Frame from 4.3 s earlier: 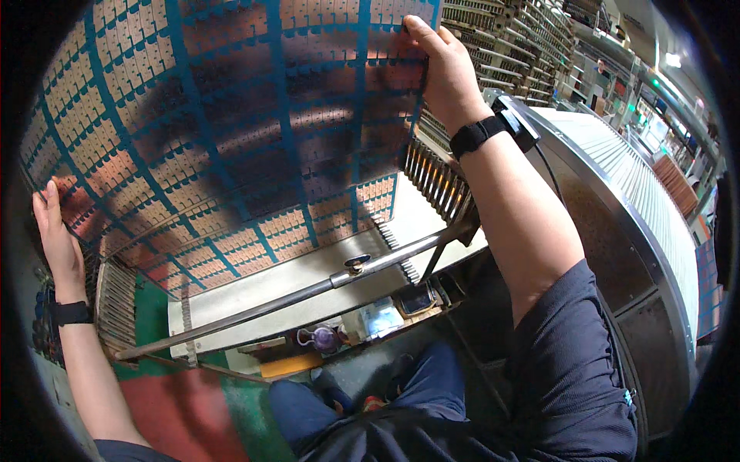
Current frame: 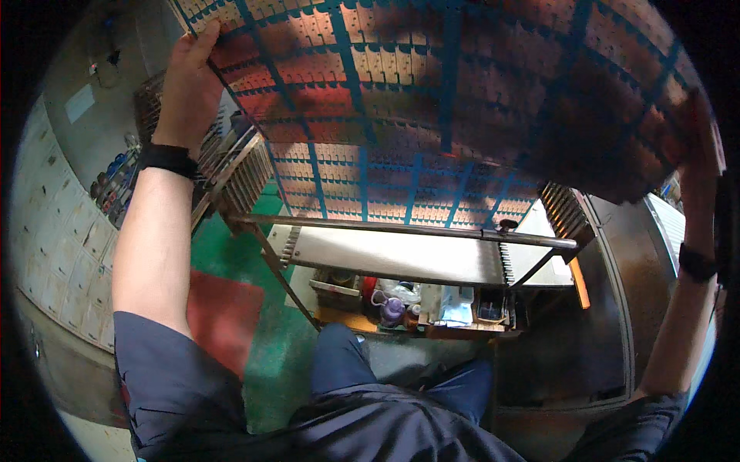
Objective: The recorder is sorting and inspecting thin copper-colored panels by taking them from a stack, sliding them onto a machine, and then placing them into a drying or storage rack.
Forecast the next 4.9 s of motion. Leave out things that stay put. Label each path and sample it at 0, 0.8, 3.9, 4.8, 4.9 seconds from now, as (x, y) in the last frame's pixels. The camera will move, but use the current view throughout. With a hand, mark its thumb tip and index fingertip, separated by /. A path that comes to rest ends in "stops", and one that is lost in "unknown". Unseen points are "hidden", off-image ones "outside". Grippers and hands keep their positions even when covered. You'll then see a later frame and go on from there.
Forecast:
copper panel with blue grid: (451, 75) (434, 80) (422, 120) stops
left hand: (213, 26)/(233, 23) (224, 45)/(234, 45) (359, 62)/(364, 33) (388, 193)/(395, 175) (387, 190)/(395, 172)
right hand: (692, 111)/(681, 85) (606, 40)/(606, 53) (487, 228)/(488, 216) (487, 177)/(498, 193) (486, 173)/(496, 189)

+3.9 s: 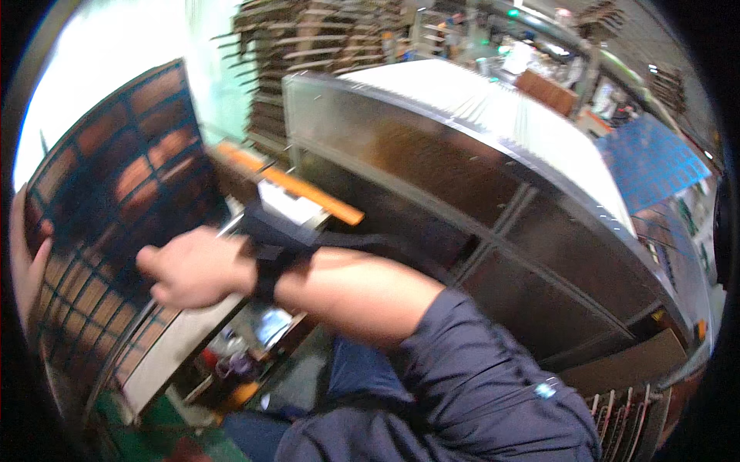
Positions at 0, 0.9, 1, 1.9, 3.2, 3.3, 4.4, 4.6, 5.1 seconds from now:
amber drink bottle: hidden hidden hidden hidden (257, 392) (257, 392) (255, 395) (266, 425) (268, 406)
left hand: (42, 220)/(35, 188) (116, 309)/(107, 292) (115, 307)/(106, 290) (265, 353)/(261, 344) (278, 425)/(225, 381) (283, 424)/(228, 380) (290, 413)/(248, 367) (293, 437)/(263, 383) (300, 422)/(265, 376)
right hand: (173, 276)/(174, 259) (152, 228)/(176, 226) (150, 225)/(175, 223) (158, 246)/(172, 228) (268, 415)/(242, 368) (266, 420)/(239, 373) (255, 389)/(265, 368) (273, 427)/(266, 402) (278, 402)/(275, 381)

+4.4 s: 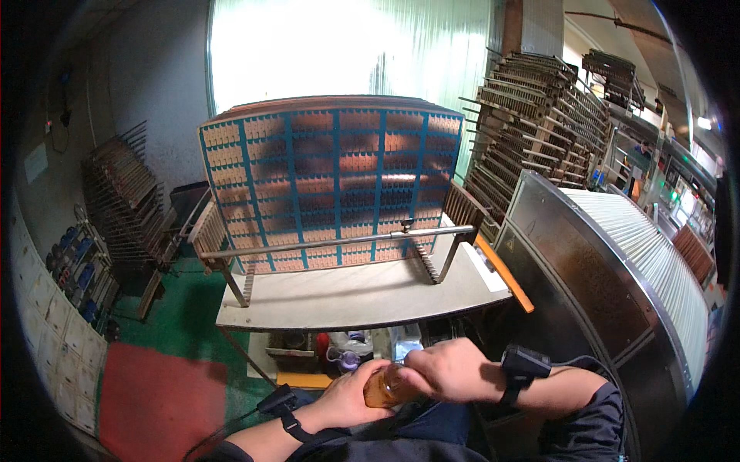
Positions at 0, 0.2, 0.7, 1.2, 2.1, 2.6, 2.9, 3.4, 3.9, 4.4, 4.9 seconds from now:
amber drink bottle: (385, 387) (381, 412) (388, 400) (402, 395) (455, 388) (498, 361) (528, 351) (584, 386) (591, 350) (598, 340) (544, 354)
white bottle cap: hidden hidden hidden hidden (577, 220) (605, 213) stops
left hand: (394, 416)/(387, 365) (381, 434)/(391, 383) (394, 427)/(392, 380) (408, 423)/(399, 380) (451, 416)/(470, 346) (497, 365)/(522, 320) (525, 368)/(602, 336) (554, 379)/(688, 372) (566, 346)/(685, 360) (561, 331)/(699, 350) unknown
right hand: (404, 380)/(419, 370) (409, 411)/(416, 392) (415, 398)/(423, 383) (430, 386)/(428, 371) (577, 234)/(576, 218) (601, 215)/(602, 206) (601, 214)/(602, 207) (600, 212)/(602, 213) (600, 207)/(602, 211) (601, 208)/(603, 214) (600, 207)/(602, 216)

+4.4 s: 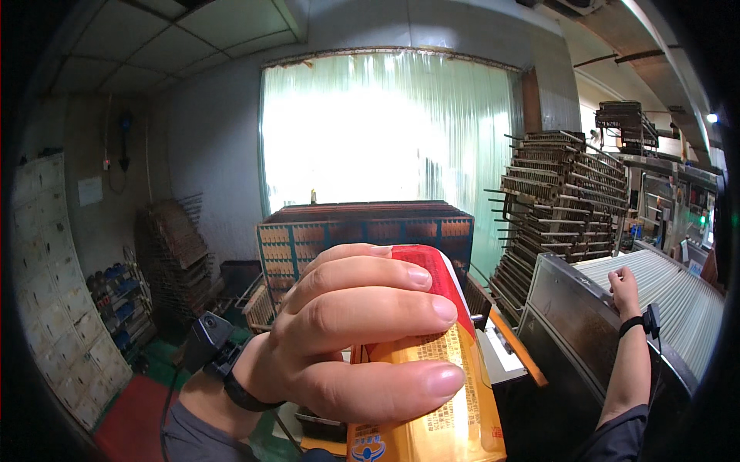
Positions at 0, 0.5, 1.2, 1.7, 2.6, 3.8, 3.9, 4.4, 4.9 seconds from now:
amber drink bottle: (422, 367) (411, 377) (399, 386) (405, 425) (397, 450) outside outside outside (375, 457)
white bottle cap: (616, 275) (615, 275) (616, 274) (446, 403) hidden hidden hidden hidden (381, 453)
right hand: (613, 273)/(616, 278) (611, 273)/(614, 281) (611, 272)/(613, 279) (441, 421)/(434, 386) (416, 431)/(429, 431) outside/(415, 456) outside/(413, 458) (394, 454)/(394, 443) (609, 294)/(614, 271)

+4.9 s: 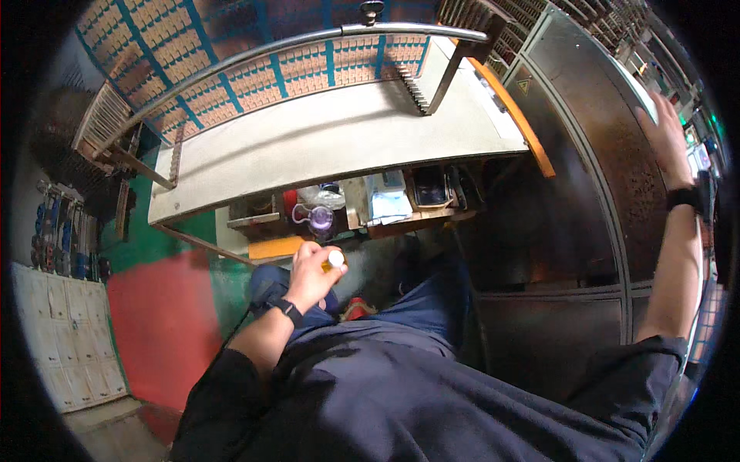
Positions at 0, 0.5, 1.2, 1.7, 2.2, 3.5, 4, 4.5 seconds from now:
amber drink bottle: (331, 266) (340, 246) hidden hidden hidden hidden hidden hidden
white bottle cap: (336, 258) (334, 239) hidden hidden hidden hidden hidden hidden
left hand: (342, 270)/(336, 254) (341, 245)/(336, 234) (354, 227)/(345, 219) (341, 263)/(339, 253) (279, 49)/(281, 27) (316, 68)/(295, 61) (239, 17)/outside unknown
right hand: (644, 112)/(653, 92) (652, 122)/(655, 111) (656, 132)/(667, 120) (646, 120)/(654, 110) (646, 109)/(659, 104) unknown

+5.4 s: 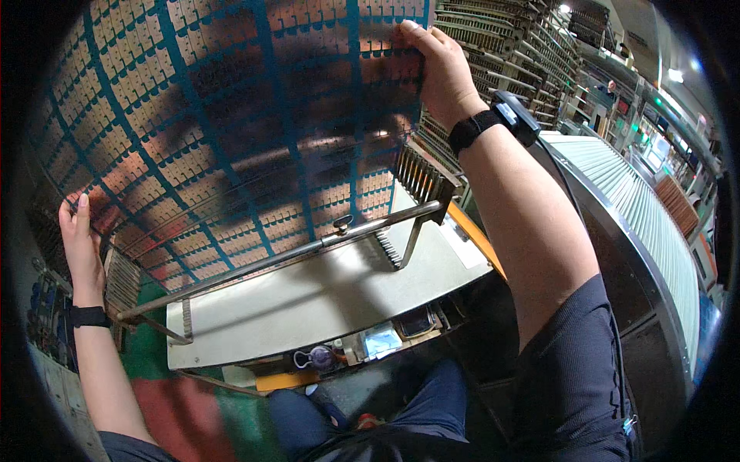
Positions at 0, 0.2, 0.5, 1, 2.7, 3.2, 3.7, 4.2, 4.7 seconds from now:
copper panel with blue grid: (237, 110) (241, 125) (242, 142) (240, 163) stops
left hand: (81, 196)/(79, 190) (83, 198)/(78, 193) (86, 198)/(82, 190) (73, 202)/(70, 191) (327, 253)/(313, 239) (324, 238)/(315, 235) (324, 242)/(316, 237) (322, 244)/(300, 244) (333, 247)/(307, 231)
right hand: (406, 27)/(395, 34) (409, 43)/(396, 52) (409, 57)/(397, 66) (423, 62)/(406, 67) (323, 240)/(334, 227) (329, 210)/(339, 204) (329, 228)/(342, 221) (497, 172)/(504, 135) unknown

